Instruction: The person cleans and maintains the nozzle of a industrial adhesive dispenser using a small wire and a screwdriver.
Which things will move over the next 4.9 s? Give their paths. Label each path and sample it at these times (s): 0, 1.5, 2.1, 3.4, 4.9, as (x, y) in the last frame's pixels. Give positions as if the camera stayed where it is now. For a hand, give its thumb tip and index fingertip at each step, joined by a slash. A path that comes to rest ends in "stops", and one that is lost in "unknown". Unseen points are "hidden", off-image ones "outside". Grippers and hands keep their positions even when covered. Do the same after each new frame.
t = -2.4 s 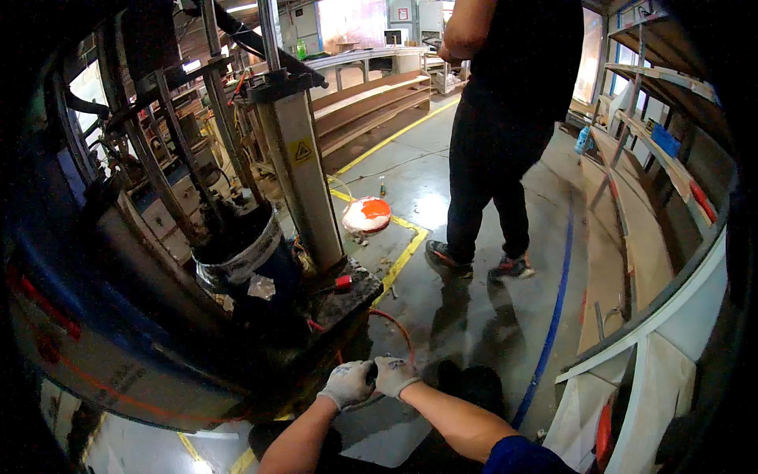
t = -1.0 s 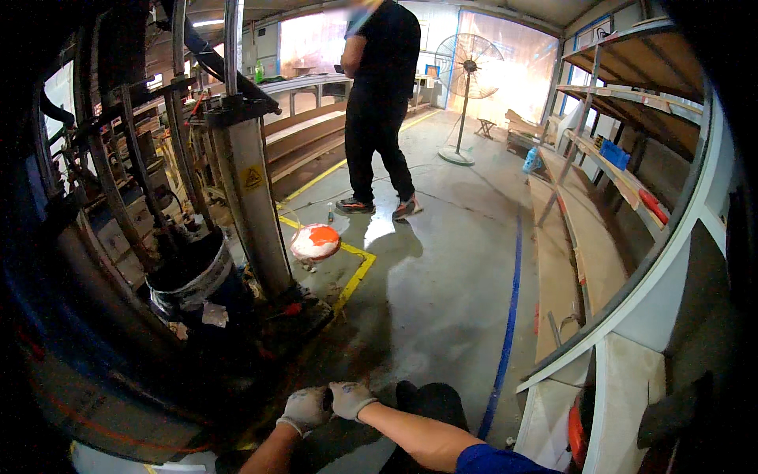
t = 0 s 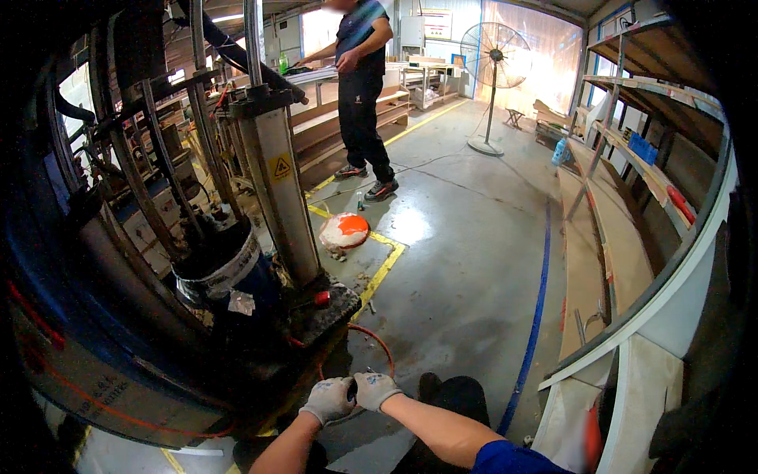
black adhesive dispenser gun with brass nozzle and hose: (280, 82) (280, 82) (280, 82) (280, 82) (334, 25)
screwdriver with green and orange handle: hidden hidden hidden (402, 351) (390, 26)
left hand: (356, 398)/(353, 383) (359, 398)/(354, 386) (357, 424)/(349, 406) (366, 380)/(353, 384) (316, 16)/(312, 32)
right hand: (361, 388)/(361, 384) (366, 387)/(365, 383) (362, 368)/(366, 361) (413, 363)/(417, 370) (400, 29)/(389, 25)

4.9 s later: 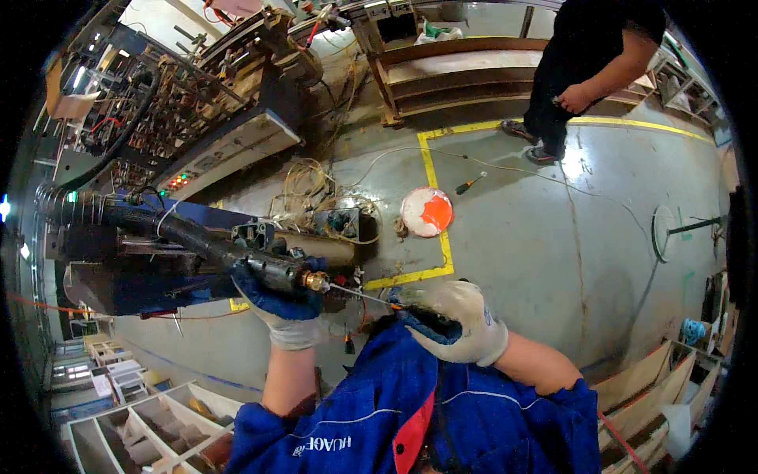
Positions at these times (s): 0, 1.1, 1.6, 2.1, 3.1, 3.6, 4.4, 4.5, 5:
black adhesive dispenser gun with brass nozzle and hose: (275, 273) (260, 274) (265, 278) (261, 282) (264, 281) (266, 280) (270, 292) stops
screwdriver with green and orange handle: (397, 307) (385, 302) (381, 295) (392, 294) (384, 308) (380, 311) (367, 289) (364, 291) (354, 292)
left hand: (238, 267)/(265, 235) (222, 276)/(263, 234) (224, 271)/(262, 238) (226, 273)/(258, 243) (224, 273)/(258, 241) (227, 274)/(264, 245) (227, 282)/(261, 253) (225, 282)/(262, 254) (222, 280)/(253, 248)
right hand: (415, 323)/(407, 299) (416, 329)/(404, 300) (408, 318)/(399, 293) (419, 316)/(411, 291) (418, 329)/(399, 302) (410, 339)/(396, 309) (400, 293)/(376, 278) (396, 290)/(374, 278) (392, 300)/(373, 283)

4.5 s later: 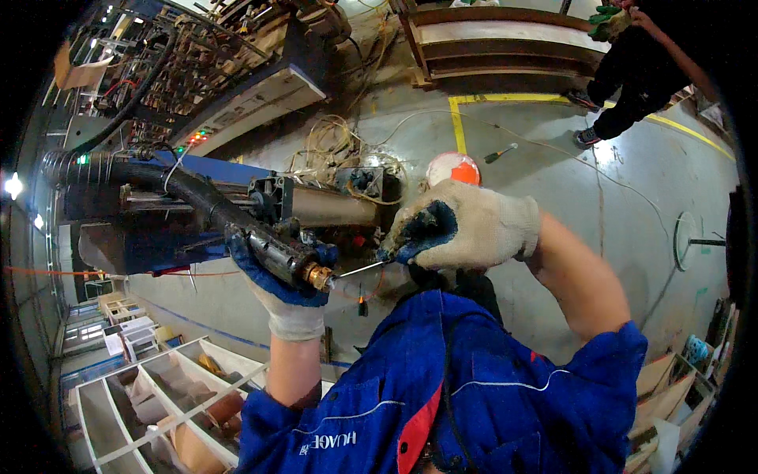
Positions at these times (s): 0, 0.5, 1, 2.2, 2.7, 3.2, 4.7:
black adhesive dispenser gun with brass nozzle and hose: (280, 257) (277, 254) (280, 254) (267, 267) (270, 263) stops
screwdriver with green and orange handle: (385, 261) (373, 262) (356, 263) (369, 275) (358, 280) (356, 284) (354, 288)
left hand: (232, 242)/(274, 212) (229, 240)/(265, 206) (233, 241)/(270, 201) (221, 248)/(270, 228) (221, 247)/(268, 221) (219, 249)/(265, 216) (226, 252)/(256, 220)
right hand: (421, 263)/(397, 247) (416, 275)/(397, 254) (412, 258)/(379, 247) (394, 289)/(382, 267) (375, 290)/(368, 270) (370, 299)/(367, 278) (363, 300)/(366, 286)

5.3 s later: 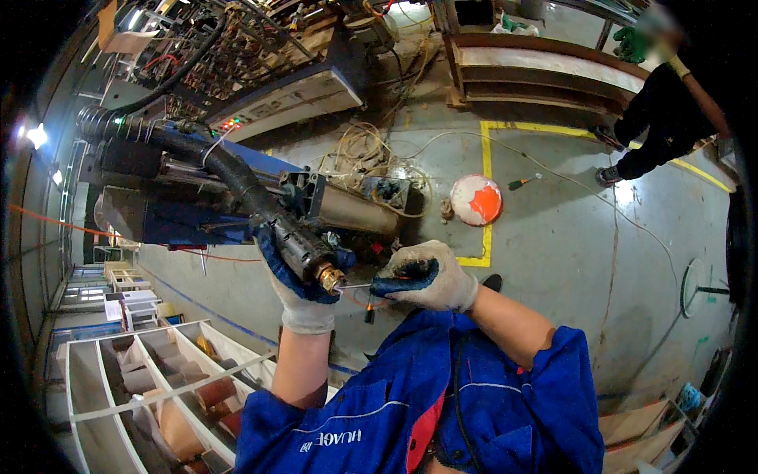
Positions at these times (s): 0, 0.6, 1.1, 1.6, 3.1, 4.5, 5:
black adhesive dispenser gun with brass nozzle and hose: (301, 249) (312, 243) (306, 250) (300, 253) (319, 244) (317, 242) (326, 239)
screwdriver with green and orange handle: (375, 286) (385, 276) (374, 279) (369, 286) (394, 271) (394, 285) (400, 266)
left hand: (258, 233)/(297, 211) (272, 229)/(309, 209) (266, 234)/(307, 213) (264, 239)/(302, 215) (285, 223)/(317, 209) (279, 224)/(315, 209) (291, 219)/(326, 205)
right hand: (387, 291)/(388, 281) (397, 289)/(391, 273) (386, 292)/(385, 278) (381, 296)/(381, 283) (434, 283)/(415, 265) (389, 295)/(386, 280) (385, 280)/(379, 256)

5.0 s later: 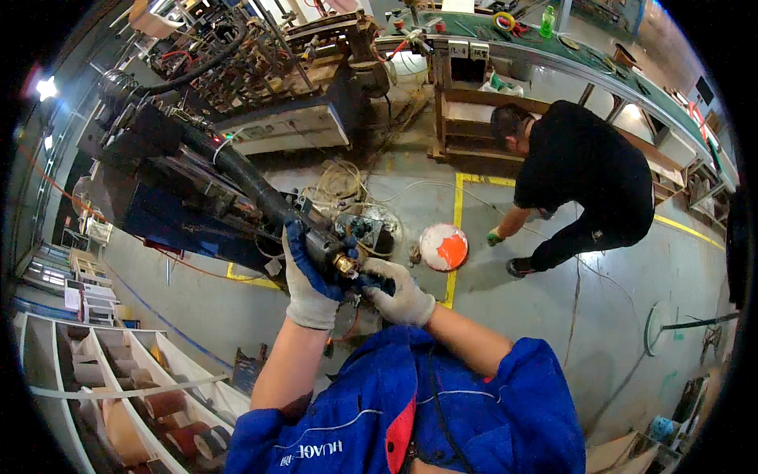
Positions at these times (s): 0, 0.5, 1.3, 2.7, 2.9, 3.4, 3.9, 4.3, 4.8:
screwdriver with green and orange handle: (377, 282) (369, 276) (393, 276) (377, 257) (385, 311) (381, 316) (385, 298) (381, 289) (370, 283)
right hand: (362, 293)/(359, 271) (345, 288)/(353, 271) (377, 297)/(391, 255) (359, 277)/(368, 260) (377, 293)/(369, 298) (392, 327)/(391, 303) (402, 330)/(392, 297) (404, 328)/(392, 298) (384, 326)/(379, 300)

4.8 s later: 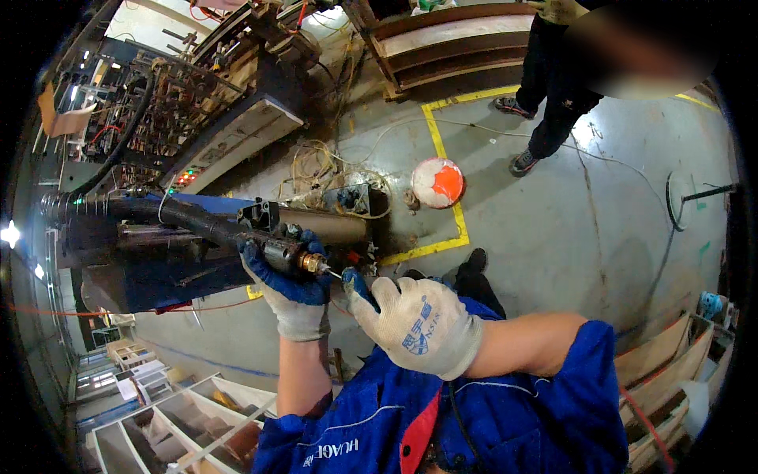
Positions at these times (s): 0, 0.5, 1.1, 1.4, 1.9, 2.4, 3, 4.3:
black adhesive dispenser gun with brass nozzle and hose: (281, 252) (277, 245) (279, 249) (280, 249) (275, 261) (274, 265) (270, 269) (281, 261)
screwdriver with green and orange handle: (346, 278) (348, 270) (346, 274) (343, 272) (345, 283) (350, 283) (348, 278) (361, 264)
left hand: (247, 242)/(278, 219) (245, 236)/(278, 212) (246, 242)/(277, 216) (245, 244)/(275, 215) (241, 248)/(271, 225) (240, 250)/(265, 224) (234, 253)/(267, 232) (240, 251)/(271, 226)
right hand: (380, 317)/(363, 292) (381, 308)/(360, 276) (375, 306)/(360, 284) (366, 299)/(346, 272) (369, 299)/(350, 275) (371, 302)/(346, 277) (375, 285)/(342, 269) (359, 248)/(345, 250)

